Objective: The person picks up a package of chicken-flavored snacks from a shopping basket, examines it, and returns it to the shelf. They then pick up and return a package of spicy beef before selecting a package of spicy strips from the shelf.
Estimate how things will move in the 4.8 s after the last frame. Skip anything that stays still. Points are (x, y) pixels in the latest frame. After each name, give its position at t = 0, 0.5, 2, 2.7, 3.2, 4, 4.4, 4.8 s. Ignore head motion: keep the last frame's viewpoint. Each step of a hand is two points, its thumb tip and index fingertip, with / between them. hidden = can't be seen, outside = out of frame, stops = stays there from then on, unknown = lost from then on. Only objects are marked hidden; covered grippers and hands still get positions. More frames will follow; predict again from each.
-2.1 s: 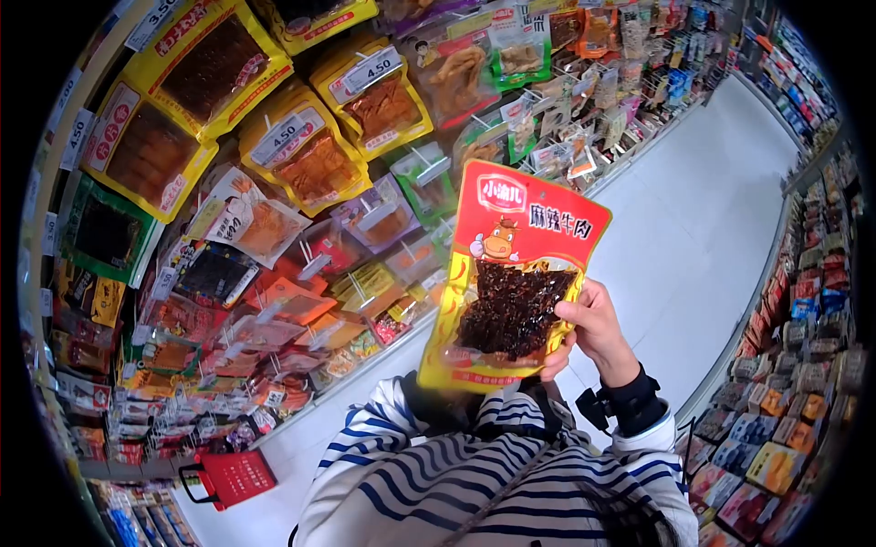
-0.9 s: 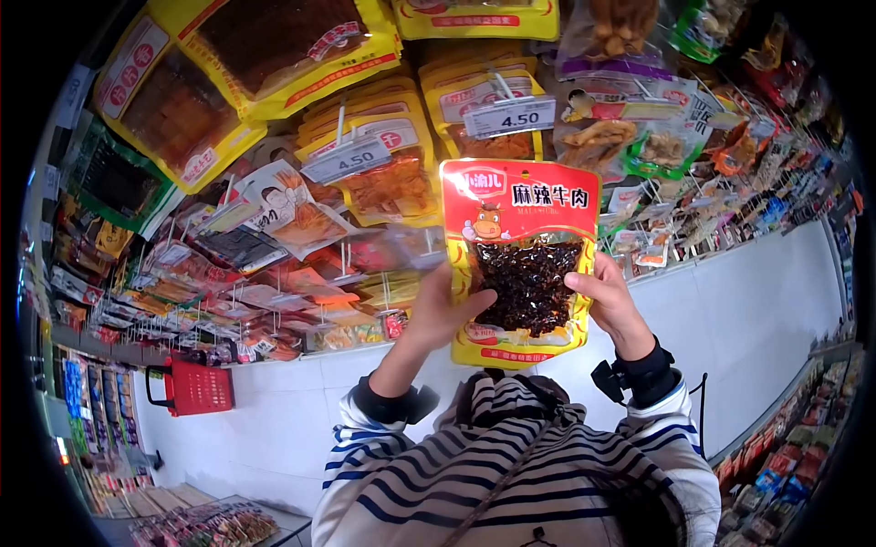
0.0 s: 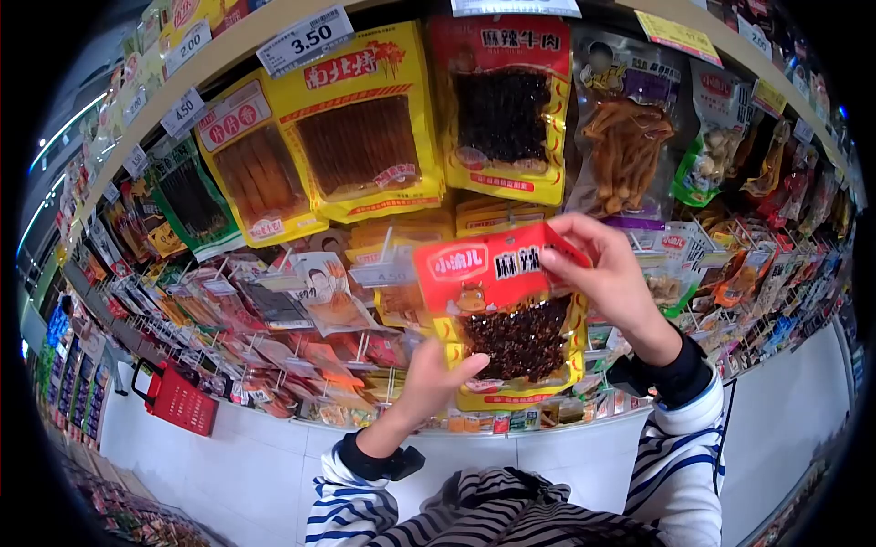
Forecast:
red and yellow spicy beef packet: (512, 317) (502, 170) (495, 100) (494, 101) (503, 104) stops
left hand: (484, 357)/(479, 326) (471, 204)/(469, 176) (465, 121)/(458, 106) (465, 115)/(456, 111) (469, 120)/(458, 117) (463, 125)/(463, 115) (455, 114)/(454, 115) (450, 113)/(455, 113)
right hand: (545, 259)/(538, 236) (503, 72)/(506, 70) outside outside (524, 7)/(521, 10) (522, 24)/(525, 22) (567, 95)/(572, 85) (551, 109)/(565, 92)

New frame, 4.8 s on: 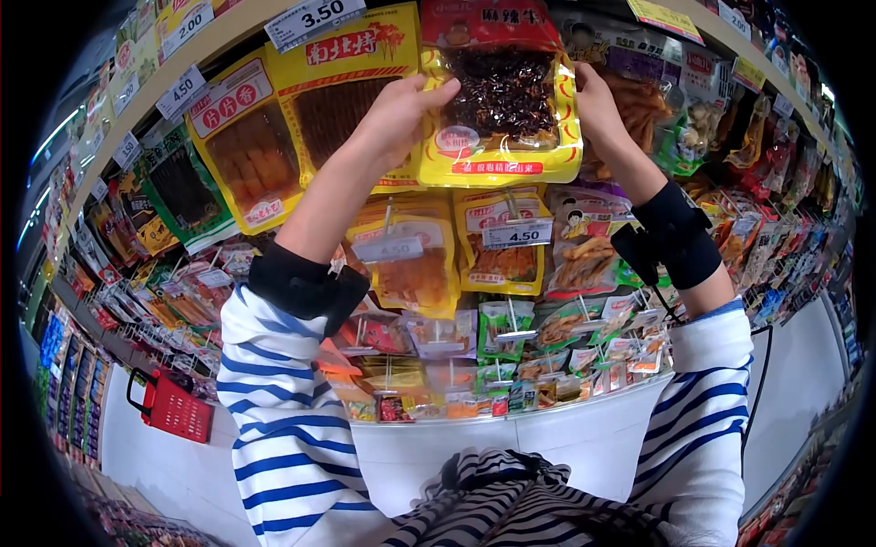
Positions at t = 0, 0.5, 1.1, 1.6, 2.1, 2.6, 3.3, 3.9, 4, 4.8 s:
left hand: (457, 83)/(459, 85) (463, 103)/(467, 111) (458, 117)/(457, 116) (461, 113)/(460, 112) (412, 116)/(401, 106) (392, 364)/(387, 345) (385, 519)/(381, 510) outside outside outside
right hand: (547, 83)/(557, 69) (532, 87)/(523, 79) (568, 97)/(547, 92) (614, 230)/(591, 201) (609, 302)/(588, 274) (617, 351)/(599, 331) (559, 412)/(545, 407) (387, 498)/(375, 495) (355, 509)/(345, 506) (216, 493)/(214, 495)

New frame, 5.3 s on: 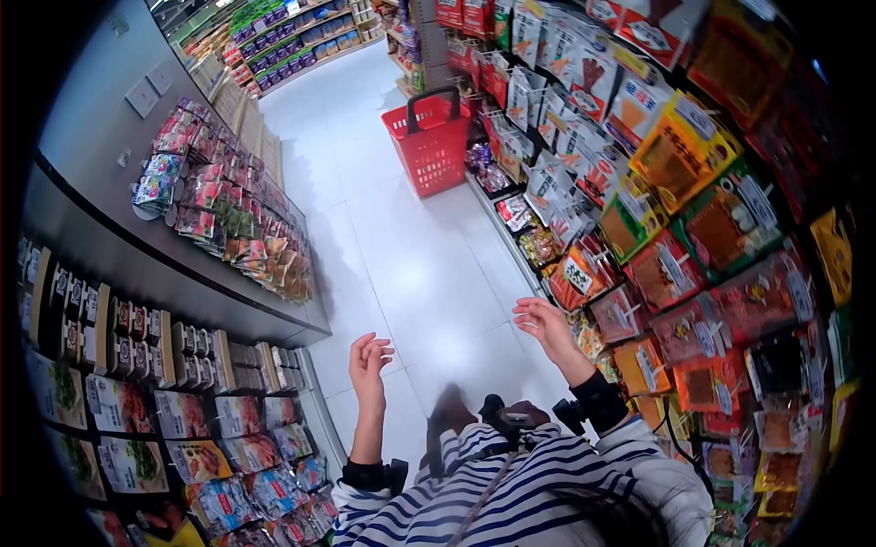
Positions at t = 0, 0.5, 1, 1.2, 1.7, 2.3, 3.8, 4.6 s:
left hand: (377, 346)/(374, 336) (289, 219)/(290, 217) (292, 150)/(295, 151) (299, 122)/(301, 123) (319, 82)/(322, 83) (347, 59)/(350, 59) (383, 60)/(386, 62) (408, 12)/(413, 12)
right hand: (534, 307)/(522, 303) (397, 190)/(390, 192) (361, 124)/(356, 127) (364, 100)/(359, 102) (379, 69)/(374, 71) (381, 78)/(379, 81) (373, 117)/(370, 122) outside

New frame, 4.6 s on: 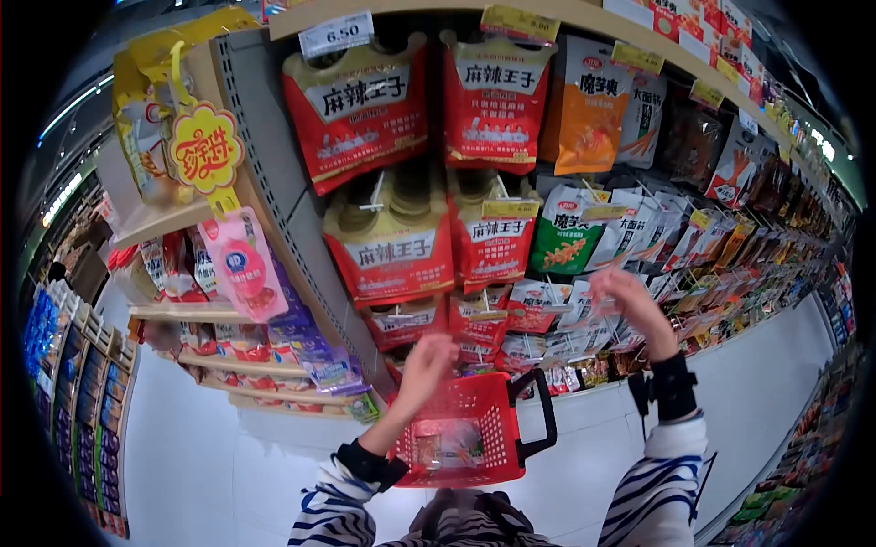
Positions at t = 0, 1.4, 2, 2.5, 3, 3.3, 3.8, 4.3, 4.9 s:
red and gold spicy strips pouch: (495, 104) (528, 106) (505, 102) (490, 96) stops
orange and white konjac snack pouch: (591, 109) (591, 109) (591, 109) (591, 109) (592, 107) (596, 110) (604, 111) (594, 108) (617, 131)
left hand: (446, 349)/(449, 340) (437, 123)/(428, 117) (461, 119)/(455, 109) (451, 87)/(440, 80) (561, 87)/(552, 71) (560, 80)/(546, 69) (566, 92)/(563, 89) (547, 81)/(545, 85) (593, 115)/(582, 101)
right hand: (606, 282)/(595, 280) (552, 105)/(540, 113) (535, 109)/(532, 112) (623, 97)/(623, 95) (629, 107)/(622, 107) (635, 107)/(629, 108) (631, 110)/(625, 106) (619, 108)/(614, 107) (656, 138)/(647, 127)

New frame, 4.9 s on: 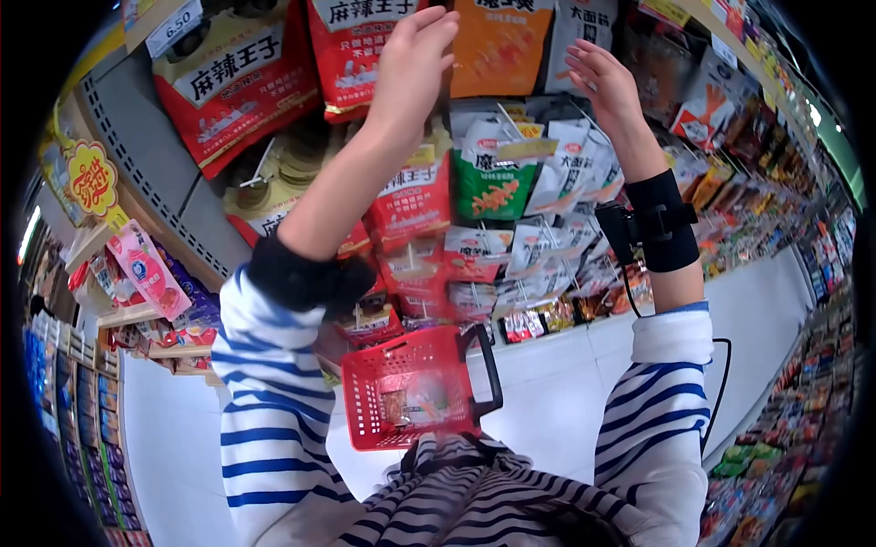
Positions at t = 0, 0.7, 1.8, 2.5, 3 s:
left hand: (449, 21)/(448, 9) (338, 329)/(344, 310) (386, 406)/(386, 404) (376, 411)/(377, 408) (374, 409)/(375, 407)
right hand: (587, 53)/(577, 42) (532, 301)/(523, 286) (453, 387)/(444, 383) (413, 395)/(408, 393) (413, 394)/(409, 393)

